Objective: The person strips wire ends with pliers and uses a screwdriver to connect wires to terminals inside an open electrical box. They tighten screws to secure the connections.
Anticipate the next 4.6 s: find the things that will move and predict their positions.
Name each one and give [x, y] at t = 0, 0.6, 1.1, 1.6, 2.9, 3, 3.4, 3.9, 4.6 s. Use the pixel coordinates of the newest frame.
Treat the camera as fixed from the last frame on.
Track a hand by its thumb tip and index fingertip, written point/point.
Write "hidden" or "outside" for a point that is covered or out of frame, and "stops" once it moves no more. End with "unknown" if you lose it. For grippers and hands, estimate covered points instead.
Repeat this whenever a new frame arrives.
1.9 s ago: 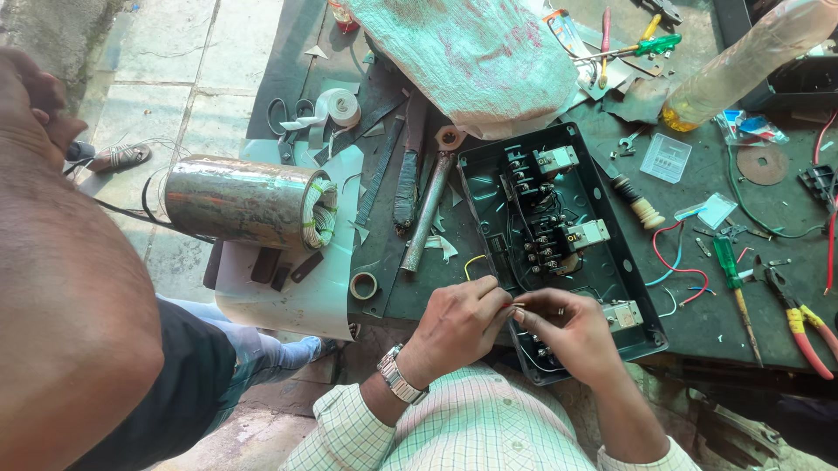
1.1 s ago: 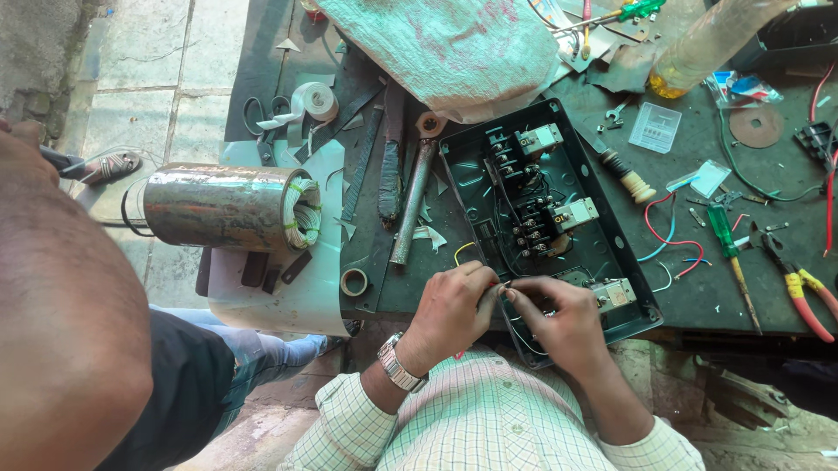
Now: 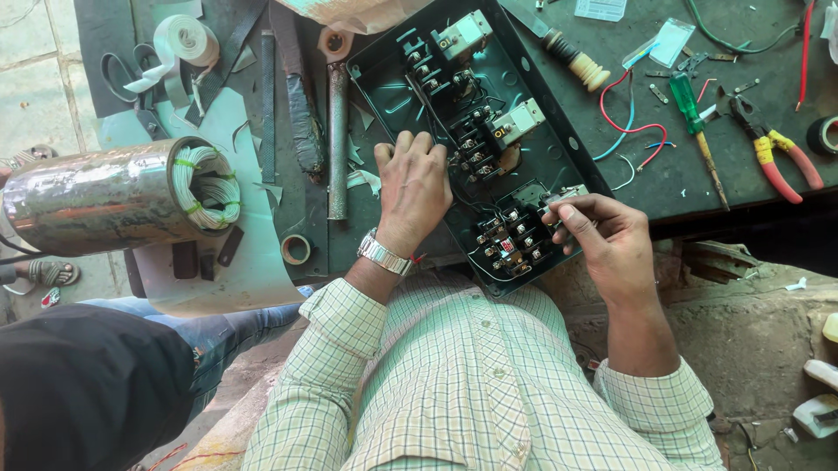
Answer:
black open electrical box: [482, 141] [478, 137] [476, 135] [463, 153] [460, 151] [458, 151] [456, 145] [452, 129] [458, 152]
green-handled screwdriver: [697, 131] [697, 131] [697, 131] [730, 123] [385, 183] [391, 180] [411, 173] [407, 184] [400, 200]
short red wire: [419, 259] [411, 259] [417, 253] [418, 161] [428, 148] [428, 147] [424, 149] hidden hidden
right hand: [565, 210]/[554, 205] [593, 202]/[583, 200] [696, 125]/[701, 113] [744, 114]/[756, 96] [392, 158]/[380, 138] [398, 164]/[388, 146] [417, 166]/[416, 150] [414, 165]/[404, 152] [411, 206]/[401, 182]

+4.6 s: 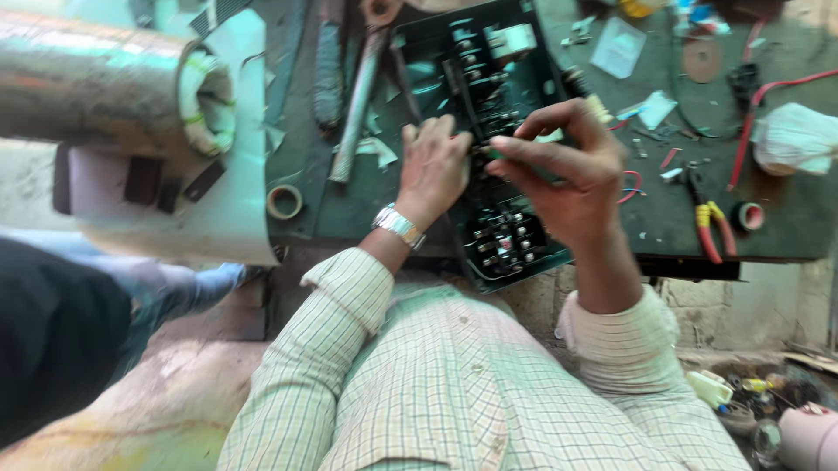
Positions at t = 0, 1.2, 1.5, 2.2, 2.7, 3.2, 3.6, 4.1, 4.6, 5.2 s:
black open electrical box: [495, 137] [493, 146] [494, 146] [487, 143] [480, 133] [472, 103] [487, 130] [482, 136] [484, 140] [479, 142]
green-handled screwdriver: [498, 150] [491, 147] [492, 145] [482, 144] [479, 138] [474, 114] [479, 153] stops
left hand: [462, 158]/[463, 154] [467, 158]/[463, 150] [467, 157]/[462, 152] [468, 155]/[461, 149] [465, 151]/[459, 144] [454, 119]/[456, 121] [456, 152]/[463, 152] [456, 152]/[459, 149] stops
right hand: [487, 164]/[495, 135] [491, 150]/[490, 125] [492, 150]/[491, 125] [481, 145]/[481, 119] [473, 149]/[478, 124] [487, 121]/[480, 108] [508, 157]/[482, 137] [484, 160]/[482, 138] [491, 153]/[481, 141] [477, 154]/[471, 139]

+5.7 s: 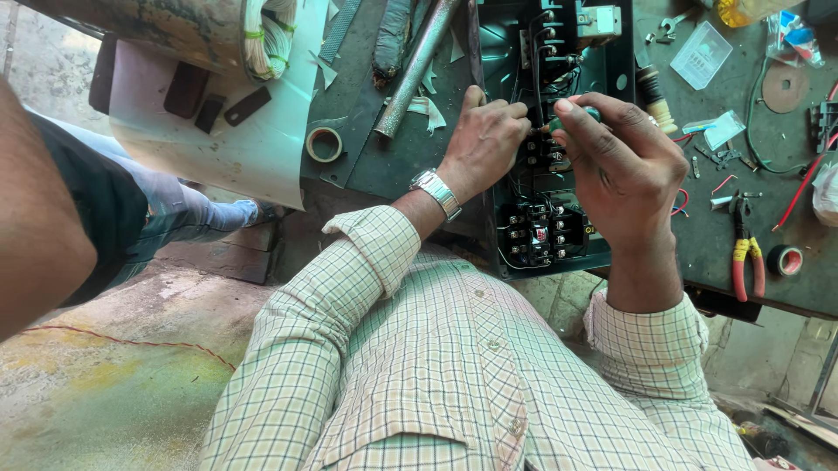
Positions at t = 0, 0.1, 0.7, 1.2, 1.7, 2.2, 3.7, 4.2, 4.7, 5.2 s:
green-handled screwdriver: [558, 124] [561, 124] [559, 129] [560, 129] [569, 111] [579, 91] [580, 97] [581, 96] [571, 102] [555, 104]
left hand: [514, 131]/[518, 141] [514, 129]/[518, 140] [508, 135]/[514, 137] [510, 134]/[513, 136] [519, 133]/[513, 125] [513, 128]/[516, 119] [508, 133]/[516, 116] [516, 127]/[518, 133] stops
right hand: [557, 124]/[560, 98] [550, 127]/[564, 102] [559, 138]/[571, 111] [563, 139]/[573, 122] [556, 119]/[572, 81] [562, 100]/[565, 68] [564, 101]/[578, 64] [560, 91]/[585, 45] [551, 98]/[572, 68] [563, 102]/[558, 82]

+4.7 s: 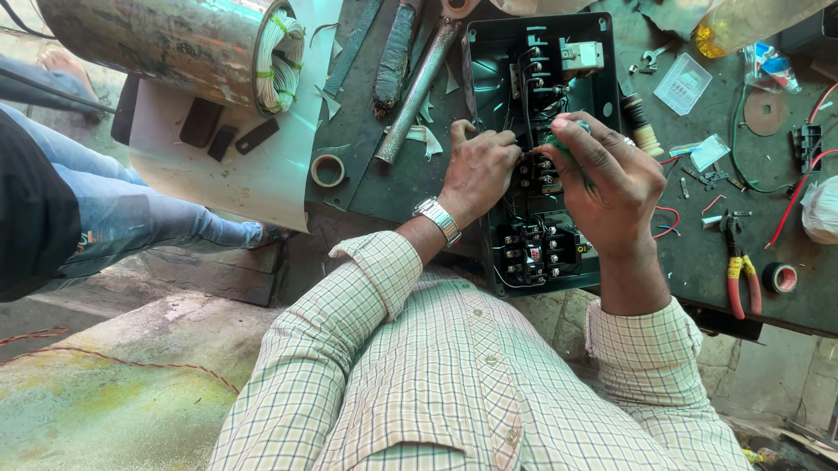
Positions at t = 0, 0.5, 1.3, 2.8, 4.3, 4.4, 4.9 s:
green-handled screwdriver: [555, 141] [540, 143] [548, 149] [545, 156] hidden hidden hidden
left hand: [510, 158]/[513, 163] [507, 157]/[512, 162] [510, 160]/[511, 166] [510, 166]/[509, 166] [509, 160]/[502, 158] [507, 161]/[499, 158] [510, 180]/[508, 170]
right hand: [537, 138]/[554, 111] [548, 141]/[541, 124] [562, 145]/[548, 115] [555, 138]/[554, 109] [547, 131]/[550, 162] [552, 132]/[556, 162] [566, 126]/[574, 164]

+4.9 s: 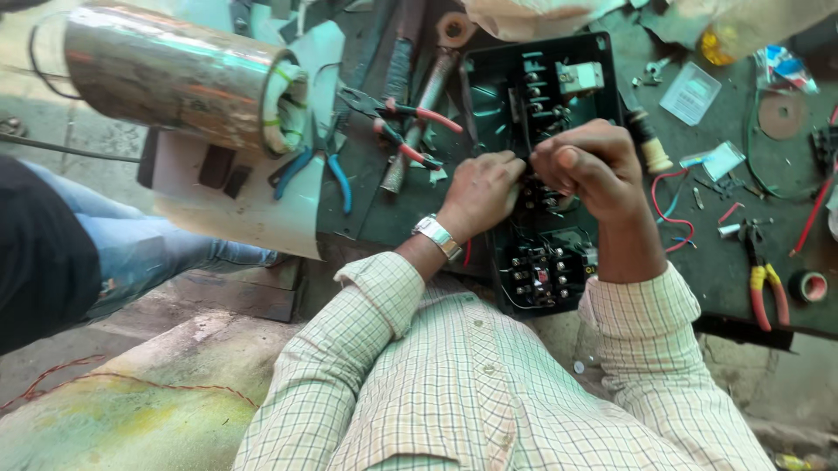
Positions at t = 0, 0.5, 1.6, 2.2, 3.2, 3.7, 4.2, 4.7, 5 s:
green-handled screwdriver: hidden hidden hidden hidden hidden [548, 163] [569, 234] [586, 294] [658, 302]
short red wire: [467, 251] [462, 244] [471, 247] [466, 248] [464, 247] [496, 175] [482, 235] [507, 225] [501, 222]
left hand: [518, 186]/[515, 176] [517, 172]/[512, 166] [522, 181]/[522, 167] [516, 177]/[515, 173] [516, 173]/[514, 172] [497, 182]/[495, 157] [507, 186]/[512, 176] [500, 184]/[499, 180] [497, 195]/[502, 176]
right hand: [559, 144]/[574, 178] [562, 101]/[556, 148] [580, 121]/[568, 165] [568, 130]/[560, 166] [528, 158]/[544, 180] [590, 117]/[580, 143] [519, 264]/[527, 237] [552, 272]/[555, 256] [557, 261]/[559, 254]

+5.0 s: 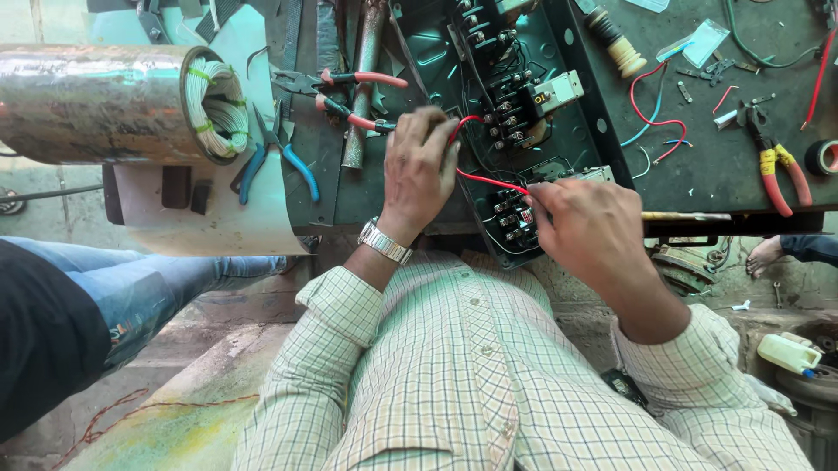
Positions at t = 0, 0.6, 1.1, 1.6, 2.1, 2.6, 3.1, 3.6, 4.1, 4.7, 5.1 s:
black open electrical box: [513, 113] [509, 112] [519, 112] [517, 109] [529, 120] [503, 132] [503, 132] [495, 127] [500, 124] [471, 136] [471, 136]
green-handled screwdriver: [648, 216] [586, 239] [593, 245] [599, 250] hidden hidden hidden hidden [550, 198] [483, 179] hidden
short red wire: [466, 174] [467, 194] [480, 208] [478, 186] [481, 200] [455, 174] [441, 171] [441, 197] [440, 194] [414, 130] [410, 129]
left hand: [456, 146]/[455, 124] [455, 139]/[452, 135] [465, 162]/[452, 146] [469, 162]/[454, 139] [474, 169]/[470, 140] [495, 238]/[487, 216] [479, 217]/[473, 210] [429, 132]/[428, 128] [425, 107]/[429, 106] [453, 212]/[450, 207] [451, 207]/[449, 201]
right hand: [531, 200]/[534, 191] [481, 227]/[488, 223] [516, 253]/[498, 231] [530, 266]/[511, 250] [532, 247]/[518, 228] [493, 224]/[482, 198] [488, 203]/[500, 195] [488, 235]/[498, 229] [461, 205]/[457, 198] [457, 192]/[445, 171] [455, 193]/[457, 183]

